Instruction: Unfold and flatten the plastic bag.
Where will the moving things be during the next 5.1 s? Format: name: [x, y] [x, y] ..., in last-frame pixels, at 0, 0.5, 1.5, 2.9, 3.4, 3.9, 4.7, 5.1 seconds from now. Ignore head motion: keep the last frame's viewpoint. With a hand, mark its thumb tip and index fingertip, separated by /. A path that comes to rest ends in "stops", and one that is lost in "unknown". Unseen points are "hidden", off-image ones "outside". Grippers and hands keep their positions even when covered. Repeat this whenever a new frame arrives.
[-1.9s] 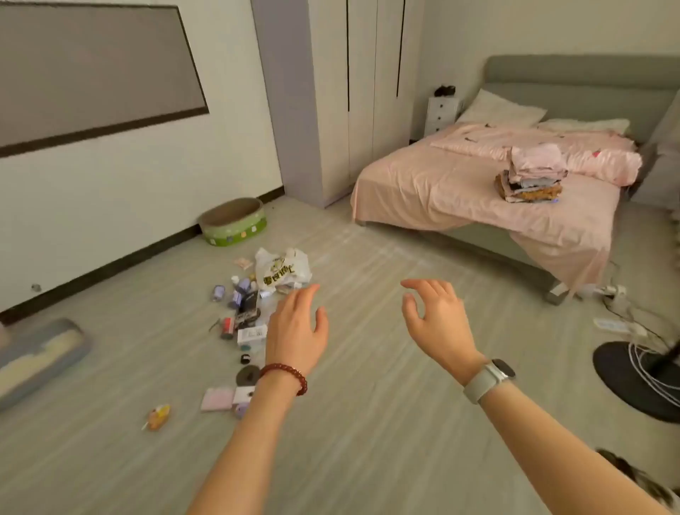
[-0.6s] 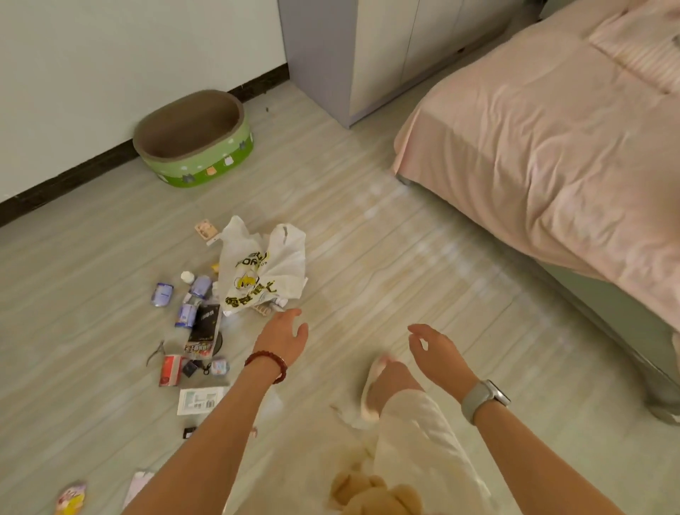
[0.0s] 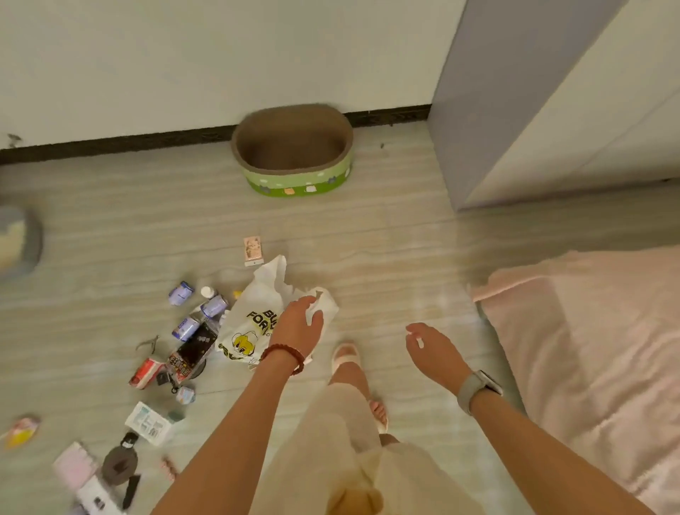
white plastic bag with yellow cartoon print: [266, 316] [266, 316] [266, 316] [282, 331] [281, 331] [288, 324] [304, 317] [302, 317]
left hand: [317, 310]/[312, 297] [258, 245]/[250, 248] [300, 288]/[302, 307] [282, 314]/[277, 330] [281, 325]/[282, 327] [297, 325]/[289, 332] stops
right hand: [408, 337]/[405, 327] [316, 186]/[310, 185] [277, 253]/[266, 258] [275, 313]/[274, 319] [281, 319]/[280, 320] [267, 315]/[267, 317] [271, 319]/[272, 321] [286, 311]/[280, 318]

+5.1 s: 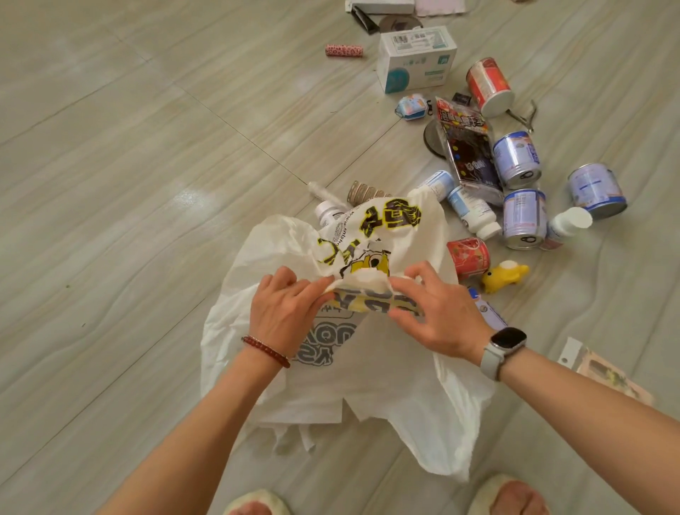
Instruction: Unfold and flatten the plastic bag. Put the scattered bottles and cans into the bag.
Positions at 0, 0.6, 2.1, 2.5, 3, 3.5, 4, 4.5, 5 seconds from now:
white plastic bag with yellow cartoon print: [345, 329] [313, 396] [284, 359] [264, 341] [197, 371] [173, 373] [181, 301] stops
short white tube: hidden [252, 244] [252, 244] [252, 244] [252, 244] [252, 244] [184, 190] [192, 232] [191, 402]
white pill bottle with black text: [330, 217] [330, 217] [330, 217] [330, 217] [330, 217] [330, 217] [318, 215] [301, 219] [198, 324]
left hand: [332, 283]/[329, 273] [269, 300]/[276, 297] [269, 310]/[264, 287] [246, 334]/[233, 275] [165, 321]/[155, 286] [144, 306]/[157, 294] [187, 197]/[167, 173] [184, 216]/[179, 203] [157, 383]/[145, 357]
right hand: [388, 305]/[387, 284] [352, 293]/[349, 280] [303, 305]/[306, 262] [338, 345]/[289, 295] [227, 326]/[194, 277] [198, 303]/[193, 288] [289, 227]/[280, 206] [275, 219]/[281, 220] [210, 364]/[192, 348]

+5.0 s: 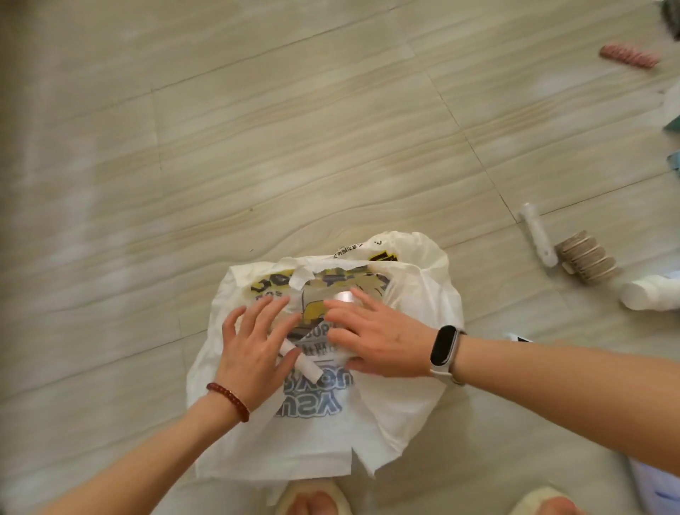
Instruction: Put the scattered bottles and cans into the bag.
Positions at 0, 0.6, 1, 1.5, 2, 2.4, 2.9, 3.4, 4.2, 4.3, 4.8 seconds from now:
white pill bottle with black text: [345, 305] [381, 246] stops
white bottle with bright blue and black label: [518, 340] [518, 340] [536, 348] [647, 256] [418, 255] [362, 267] stops
slim translucent white tube: [539, 235] [539, 235] [539, 235] [542, 248] [357, 279] hidden hidden hidden hidden hidden hidden
beige hair claw clip: [586, 258] [586, 258] [586, 258] [586, 258] [586, 258] [586, 258] [586, 258] [582, 257] [339, 293] [338, 303] [341, 303]
red drink can: [675, 390] [675, 390] [675, 390] [675, 390] [674, 390] [672, 391] [671, 391] [642, 377] [401, 278] [401, 283] [423, 242]
left hand: [300, 347]/[296, 315] [350, 253]/[341, 224] [487, 260]/[500, 233] [534, 241]/[536, 229] [358, 285]/[350, 272] [366, 264]/[362, 242] [586, 278]/[643, 242] [609, 270]/[603, 235] [363, 310]/[347, 269] [363, 315]/[351, 278] [327, 271]/[292, 237]
right hand: [350, 357]/[340, 333] [441, 259]/[424, 233] [532, 360]/[524, 314] [627, 255]/[666, 232] [414, 272]/[421, 230] [410, 249]/[402, 222] [657, 404]/[649, 344] [620, 390]/[609, 335] [374, 263]/[403, 219] [375, 268]/[403, 233] [416, 261]/[428, 209]

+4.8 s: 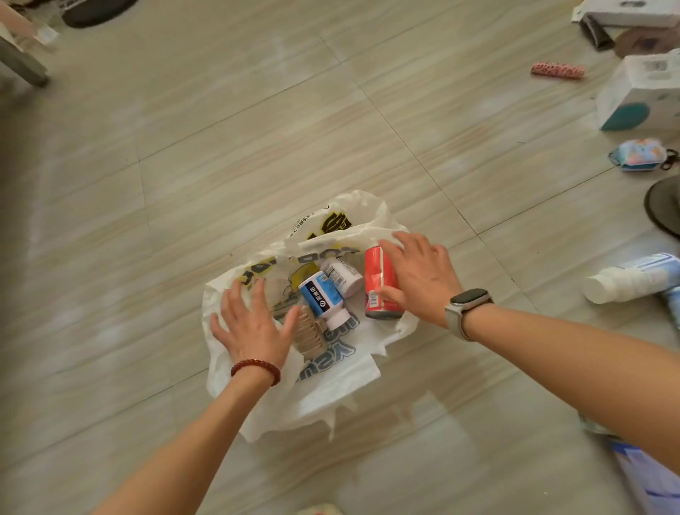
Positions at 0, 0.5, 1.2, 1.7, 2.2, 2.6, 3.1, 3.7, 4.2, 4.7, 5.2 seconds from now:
white plastic bag with yellow cartoon print: [313, 313] [309, 310] [360, 294] stops
small glass bottle with round white cap: [606, 420] [606, 420] [606, 420] [615, 417] [588, 367] [341, 252] hidden hidden hidden hidden hidden
lavender can with blue rim: [648, 478] [648, 478] [648, 478] [648, 478] [675, 459] [464, 395] [414, 285] [453, 310] stops
yellow rubber duck toy: outside outside outside outside outside outside outside outside outside [560, 319] [396, 290]
small pink packet with white hang tab: outside outside outside outside outside hidden hidden hidden outside [665, 472] [410, 324]
left hand: [297, 304]/[262, 276] [247, 280]/[234, 277] [400, 243]/[385, 216] [622, 444]/[646, 395] [605, 387]/[619, 351] [358, 260]/[349, 238] [373, 264]/[368, 250] [646, 390]/[651, 350] outside [585, 332]/[568, 295] [374, 268]/[365, 241]
right hand: [377, 284]/[382, 235] [406, 246]/[404, 263] [541, 278]/[536, 243] outside [660, 464]/outside [455, 373]/[449, 372] [395, 318]/[389, 282] outside outside [668, 431]/[663, 435] [434, 307]/[421, 297]

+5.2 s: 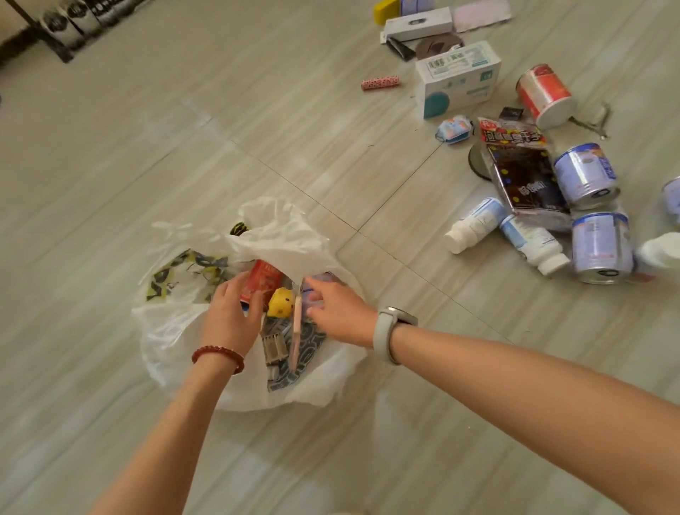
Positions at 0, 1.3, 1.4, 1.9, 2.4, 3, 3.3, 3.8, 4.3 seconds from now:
small pink packet with white hang tab: [296, 327] [350, 317] stops
white bottle with pale blue label: [476, 224] [476, 224] [476, 224] [477, 222] [383, 290] [319, 290] [320, 296] stops
white bottle with blue picture label: [534, 244] [534, 244] [534, 244] [521, 246] [493, 305] [382, 315] [390, 311] stops
small white-capped bottle with pink label: [659, 253] [659, 253] [659, 253] [659, 253] [659, 253] [659, 253] [659, 253] [659, 264] [659, 275]
left hand: [260, 291]/[247, 270] [428, 259]/[429, 235] [456, 238]/[457, 212] [482, 234]/[469, 214] [388, 295]/[386, 268] [323, 314]/[312, 298] [400, 299]/[400, 285] [546, 245]/[535, 220] [632, 267]/[596, 224]
right hand: [315, 304]/[307, 301] [478, 245]/[476, 238] [520, 244]/[526, 226] [520, 286]/[541, 261] [492, 285]/[503, 280] [400, 324]/[409, 302] [453, 303]/[445, 296] [650, 218]/[660, 202] [663, 261]/[679, 258]

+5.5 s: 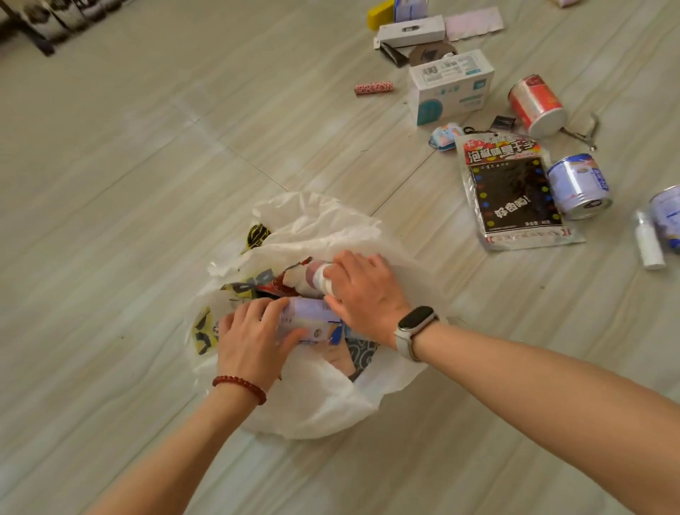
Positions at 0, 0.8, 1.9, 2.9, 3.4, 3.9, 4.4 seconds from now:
lavender can with blue rim: [310, 322] [323, 294] stops
small white-capped bottle with pink label: [321, 278] [347, 272] stops
lavender can with blue rim: [579, 186] [579, 186] [579, 186] [576, 217] [427, 311] [280, 306] [280, 300]
slim white spray bottle with clear cap: [648, 240] [648, 240] [648, 240] [623, 255] [498, 287] [335, 286] [314, 264]
left hand: [299, 342]/[284, 312] [314, 297]/[305, 244] [572, 252]/[568, 232] [580, 237]/[565, 193] [432, 337]/[425, 280] [292, 309]/[266, 273] [278, 303]/[261, 281]
right hand: [333, 303]/[335, 272] [394, 268]/[403, 228] [660, 256]/[677, 265] [616, 286]/[631, 282] [515, 300]/[508, 289] [348, 289]/[357, 299] [332, 312]/[325, 290]

